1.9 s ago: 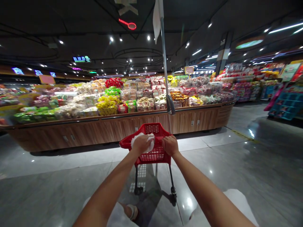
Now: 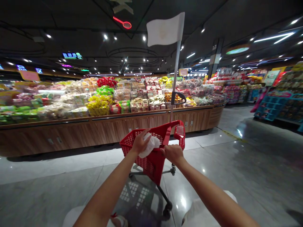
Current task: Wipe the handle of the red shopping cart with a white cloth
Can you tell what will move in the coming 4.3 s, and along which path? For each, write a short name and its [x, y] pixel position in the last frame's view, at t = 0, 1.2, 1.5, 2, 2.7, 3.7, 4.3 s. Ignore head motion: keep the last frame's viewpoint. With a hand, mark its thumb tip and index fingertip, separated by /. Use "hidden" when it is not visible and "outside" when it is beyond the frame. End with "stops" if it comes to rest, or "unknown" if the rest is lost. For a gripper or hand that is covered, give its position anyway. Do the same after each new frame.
red shopping cart: [149, 153] [151, 150] [149, 154] [144, 155] [140, 155] [139, 154] [138, 156]
white cloth: [150, 144] [155, 153] [143, 155] [144, 157] [142, 157] [143, 158] [138, 161]
left hand: [150, 136]/[150, 130] [161, 154]/[161, 150] [152, 156]/[150, 155] [150, 156]/[149, 152] [149, 153]/[148, 153] [150, 155]/[149, 153] [146, 157]/[146, 155]
right hand: [161, 149]/[167, 151] [169, 147]/[171, 151] [174, 145]/[177, 151] [169, 145]/[173, 149] [162, 146]/[164, 149] stops

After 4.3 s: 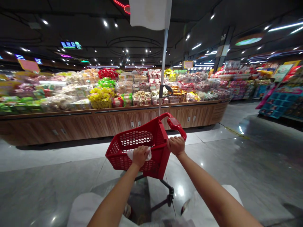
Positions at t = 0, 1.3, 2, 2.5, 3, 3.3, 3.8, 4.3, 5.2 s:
red shopping cart: [142, 148] [141, 148] [142, 148] [141, 147] [143, 147] [141, 147] [142, 147] [144, 149] [151, 146]
white cloth: [141, 153] [136, 154] [137, 154] [157, 148] [137, 154] [154, 150] [136, 154] [121, 159] [139, 160]
left hand: [150, 150]/[149, 148] [144, 150]/[143, 150] [144, 152]/[144, 148] [167, 146]/[166, 141] [146, 151]/[146, 148] [165, 146]/[163, 143] [145, 150]/[145, 148] [129, 156]/[130, 153] [146, 156]/[146, 153]
right hand: [168, 139]/[170, 144] [167, 139]/[169, 143] [168, 138]/[170, 142] [168, 138]/[170, 142] [168, 138]/[170, 142] [168, 138]/[170, 142] [162, 141]/[163, 143] [159, 145]/[161, 146] [165, 144]/[169, 142]

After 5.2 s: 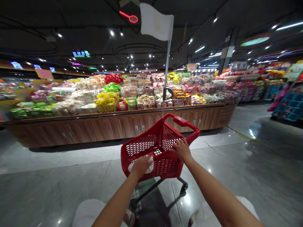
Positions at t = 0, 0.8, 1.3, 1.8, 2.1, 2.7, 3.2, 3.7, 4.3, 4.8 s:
red shopping cart: [155, 151] [155, 152] [154, 152] [158, 149] [161, 148] [166, 148] [169, 145] stops
white cloth: [143, 165] [132, 169] [155, 159] [136, 170] [148, 171] [151, 174] [158, 170] [165, 165] [164, 168] [162, 169]
left hand: [150, 162]/[150, 158] [137, 165]/[137, 162] [163, 155]/[162, 153] [141, 167]/[141, 164] [152, 170]/[153, 165] [165, 183]/[164, 174] [161, 183]/[159, 159] [163, 176]/[161, 167] [166, 176]/[167, 162] [166, 176]/[164, 171]
right hand: [170, 149]/[173, 147] [168, 149]/[172, 148] [167, 151]/[171, 149] [169, 150]/[168, 149] [156, 169]/[153, 163] [174, 165]/[170, 164] [159, 170]/[161, 168] [174, 157]/[170, 156] [171, 170]/[167, 169] [174, 166]/[175, 170]

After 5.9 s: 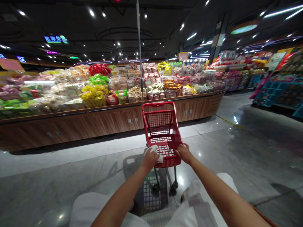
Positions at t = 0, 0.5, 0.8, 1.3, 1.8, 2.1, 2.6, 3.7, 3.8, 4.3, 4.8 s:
red shopping cart: [161, 136] [153, 135] [148, 137] [139, 142] [134, 145] [134, 147] [133, 146] [135, 144] [134, 145] [140, 144] [145, 144]
white cloth: [154, 154] [157, 154] [137, 140] [145, 152] [132, 152] [151, 152] [119, 150] [136, 151] [149, 153] [115, 145] [98, 141]
left hand: [157, 158]/[159, 158] [156, 160]/[161, 159] [138, 145]/[141, 143] [155, 160]/[156, 152] [134, 153]/[128, 150] [162, 157]/[157, 152] [125, 152]/[125, 148] [143, 152]/[144, 150] [153, 153]/[154, 151] [119, 149]/[125, 146] [94, 150]/[102, 145]
right hand: [176, 150]/[176, 155] [164, 154]/[163, 158] [164, 153]/[167, 159] [157, 157]/[157, 157] [161, 153]/[162, 155] stops

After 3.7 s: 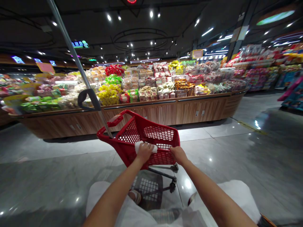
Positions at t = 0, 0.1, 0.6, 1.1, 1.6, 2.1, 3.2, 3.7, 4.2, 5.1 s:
red shopping cart: [144, 141] [144, 142] [149, 142] [154, 142] [163, 137] [171, 137] [173, 139] [175, 136] [171, 133] [163, 134]
white cloth: [145, 148] [158, 151] [126, 141] [112, 135] [132, 136] [140, 117] [157, 130] [164, 128] [151, 128] [143, 133]
left hand: [152, 150]/[153, 148] [162, 152]/[163, 150] [130, 145]/[135, 142] [109, 144]/[115, 139] [139, 140]/[142, 135] [141, 126]/[142, 120] [162, 134]/[161, 131] [177, 133]/[174, 132] [158, 127]/[157, 126] [144, 131]/[145, 132]

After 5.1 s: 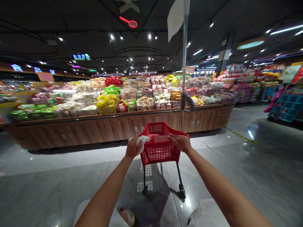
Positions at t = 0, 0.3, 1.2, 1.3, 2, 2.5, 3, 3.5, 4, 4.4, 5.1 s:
red shopping cart: [160, 144] [158, 145] [156, 146] [157, 146] [156, 154] [152, 154] [153, 150] [150, 149] [151, 150] [155, 152] [163, 148]
white cloth: [141, 143] [149, 147] [147, 146] [147, 147] [145, 153] [158, 154] [151, 153] [161, 150] [147, 153] [131, 161] [152, 172]
left hand: [142, 141]/[143, 141] [151, 144]/[151, 145] [145, 144]/[147, 142] [146, 145]/[147, 142] [148, 151]/[147, 154] [164, 153]/[163, 151] [156, 153]/[156, 149] [167, 151]/[166, 146] [153, 153]/[153, 150] [139, 158]/[138, 157] [156, 174]/[156, 166]
right hand: [172, 138]/[168, 137] [162, 141]/[158, 139] [154, 151]/[158, 153] [154, 151]/[158, 154] [181, 148]/[184, 155] [186, 142]/[189, 149] [182, 141]/[185, 147] [180, 139]/[182, 145] [181, 140]/[183, 145] [187, 136]/[188, 140] [166, 155]/[166, 158]

